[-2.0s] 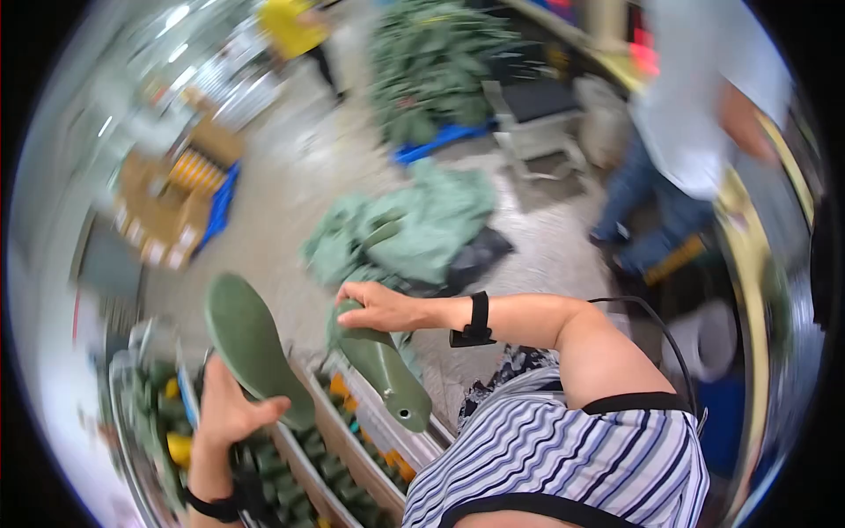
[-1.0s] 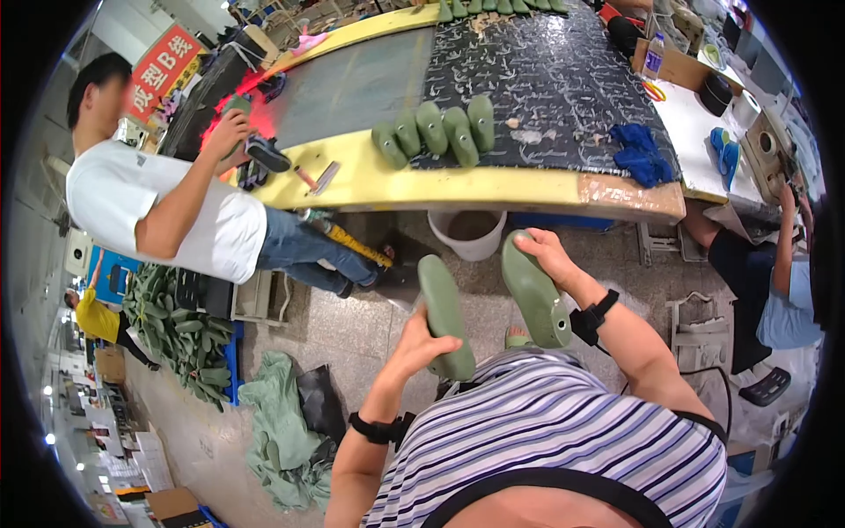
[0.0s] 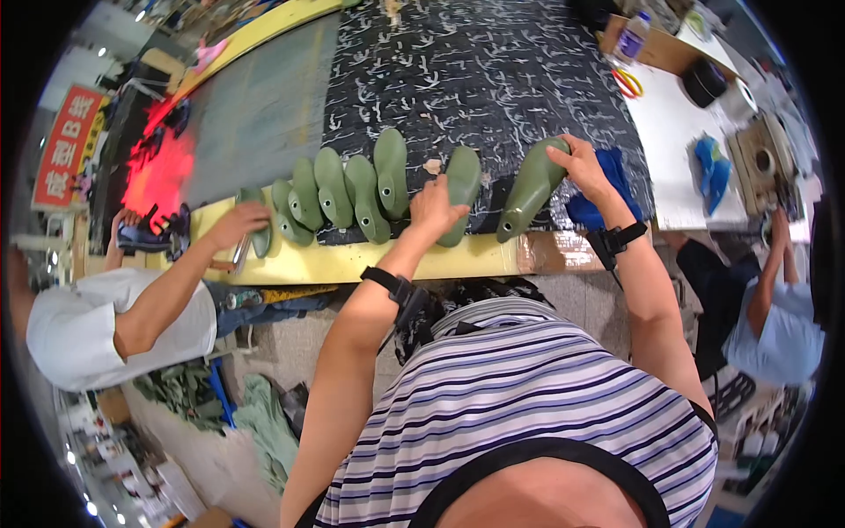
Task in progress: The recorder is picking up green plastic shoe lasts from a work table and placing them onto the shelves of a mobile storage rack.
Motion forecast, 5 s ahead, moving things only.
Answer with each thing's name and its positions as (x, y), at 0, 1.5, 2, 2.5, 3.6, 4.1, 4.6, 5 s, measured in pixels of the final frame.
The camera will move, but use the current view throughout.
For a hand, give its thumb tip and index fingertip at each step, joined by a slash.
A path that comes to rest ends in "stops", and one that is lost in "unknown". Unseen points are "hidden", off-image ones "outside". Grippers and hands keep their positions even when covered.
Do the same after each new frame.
green plastic shoe last: (458, 193) (436, 192) (431, 194) (431, 194) hidden hidden hidden hidden
green plastic shoe last: (533, 187) (521, 91) outside hidden hidden hidden hidden hidden
left hand: (465, 210)/(442, 174) (447, 235)/(418, 225) (447, 329)/(419, 330) (453, 399)/(434, 401) outside outside outside outside
right hand: (550, 147)/(550, 143) (554, 100)/(551, 103) (452, 91)/(446, 99) (368, 272)/(367, 276) outside outside outside (525, 513)/(523, 507)

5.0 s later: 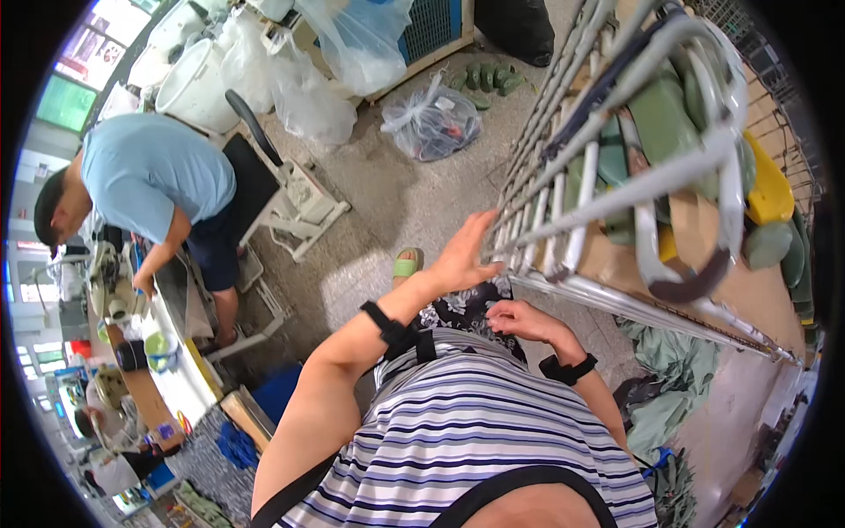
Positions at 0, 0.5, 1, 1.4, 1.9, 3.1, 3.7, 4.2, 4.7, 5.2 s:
left hand: (499, 267)/(492, 213) (330, 203)/(330, 188) (293, 230)/(291, 234) (317, 139)/(317, 139) (485, 15)/(488, 16) outside (676, 43)/(674, 46) (722, 99)/(721, 102) (769, 216)/(768, 221) (789, 262)/(786, 273)
right hand: (493, 318)/(491, 319) (344, 158)/(358, 169) (451, 63)/(448, 71) (475, 50)/(475, 58) (546, 35)/(543, 40) (620, 40)/(612, 43) (684, 101)/(682, 101) (744, 172)/(742, 173) (768, 191)/(767, 191) (788, 190)/(790, 189)

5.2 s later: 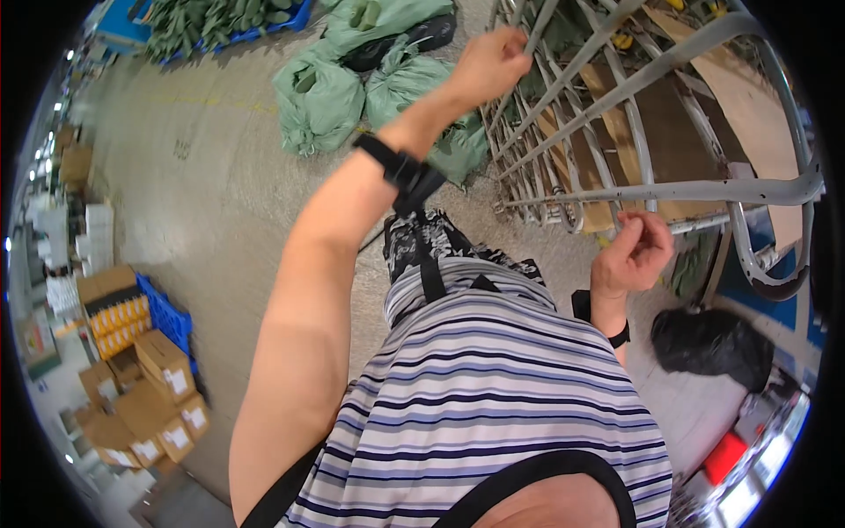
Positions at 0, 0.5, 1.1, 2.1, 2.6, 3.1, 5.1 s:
wheeled metal shelf rack: (647, 119) (590, 99) (568, 112) (612, 152) (628, 149) (653, 137) hidden
left hand: (527, 58)/(520, 40) outside outside (674, 41)/(669, 11) (686, 42)/(681, 15) (679, 39)/(676, 25) (489, 32)/(493, 25)
right hand: (637, 223)/(649, 219) (714, 229)/(719, 223) (740, 213)/(729, 215) unknown

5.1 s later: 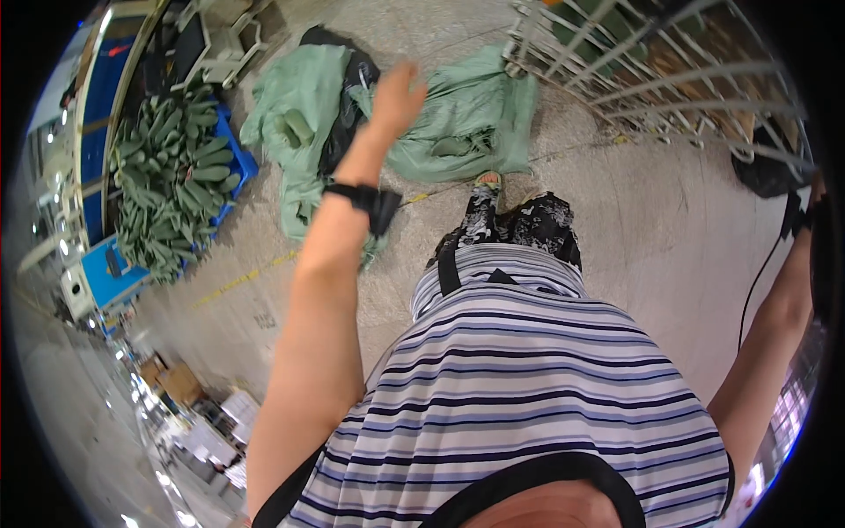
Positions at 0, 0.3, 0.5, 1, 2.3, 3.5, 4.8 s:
wheeled metal shelf rack: hidden (644, 52) (639, 34) (607, 13) (597, 46) outside outside
tied green woven sack: (462, 119) (462, 119) (462, 119) (462, 119) (426, 126) (437, 116) hidden
left hand: (423, 81)/(416, 67) (383, 328)/(377, 328) (373, 300)/(376, 303) (396, 143)/(393, 134) (470, 99)/(457, 84) (495, 119)/(494, 116) (335, 222)/(339, 221)

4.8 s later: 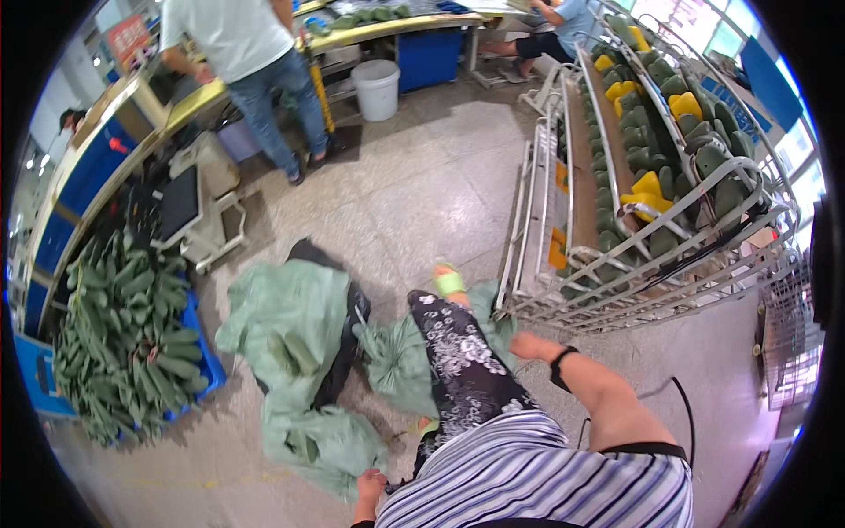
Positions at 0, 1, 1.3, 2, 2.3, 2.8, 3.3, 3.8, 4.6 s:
green plastic shoe last: hidden (624, 26) (624, 26) (628, 36) (634, 35) (644, 5) outside outside (405, 5)
yellow plastic shoe last: (639, 38) (639, 38) (639, 38) (639, 38) (639, 45) (636, 38) outside (449, 13) outside
left hand: (380, 476)/(381, 473) (391, 114)/(392, 118) (447, 58)/(450, 59) outside/(616, 2) (650, 48)/(653, 51) (649, 45)/(648, 51) outside (451, 14)/(457, 22) outside/(413, 3)
right hand: (510, 349)/(514, 349) (491, 17)/(494, 21) outside (624, 34)/(638, 40) (634, 37)/(648, 38) (646, 6)/(666, 17) outside outside (419, 9)/(425, 17)

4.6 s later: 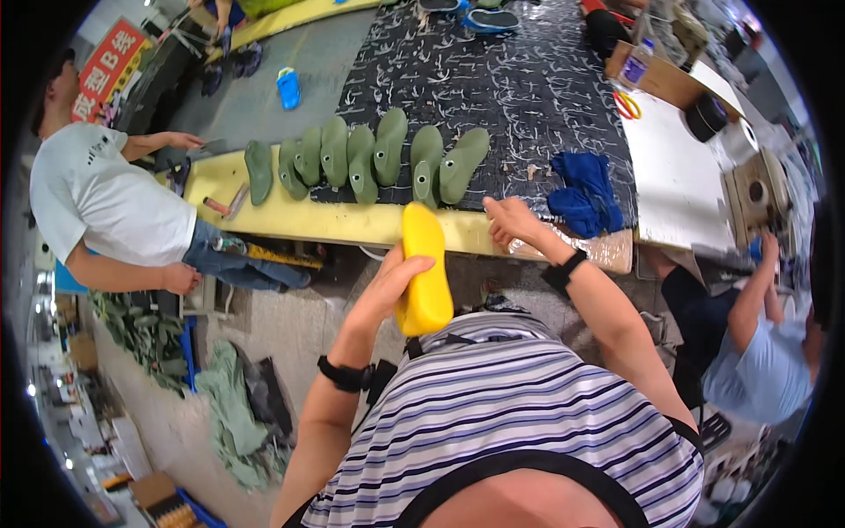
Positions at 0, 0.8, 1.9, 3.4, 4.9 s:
green plastic shoe last: (462, 164) (455, 161) (438, 153) stops
yellow plastic shoe last: (424, 269) (498, 187) outside stops
left hand: (428, 259)/(431, 245) (456, 193)/(432, 189) (439, 275)/(421, 263) outside unknown
right hand: (483, 206)/(487, 228) (491, 152)/(499, 143) (499, 49)/(497, 53) (380, 511)/(385, 504) outside

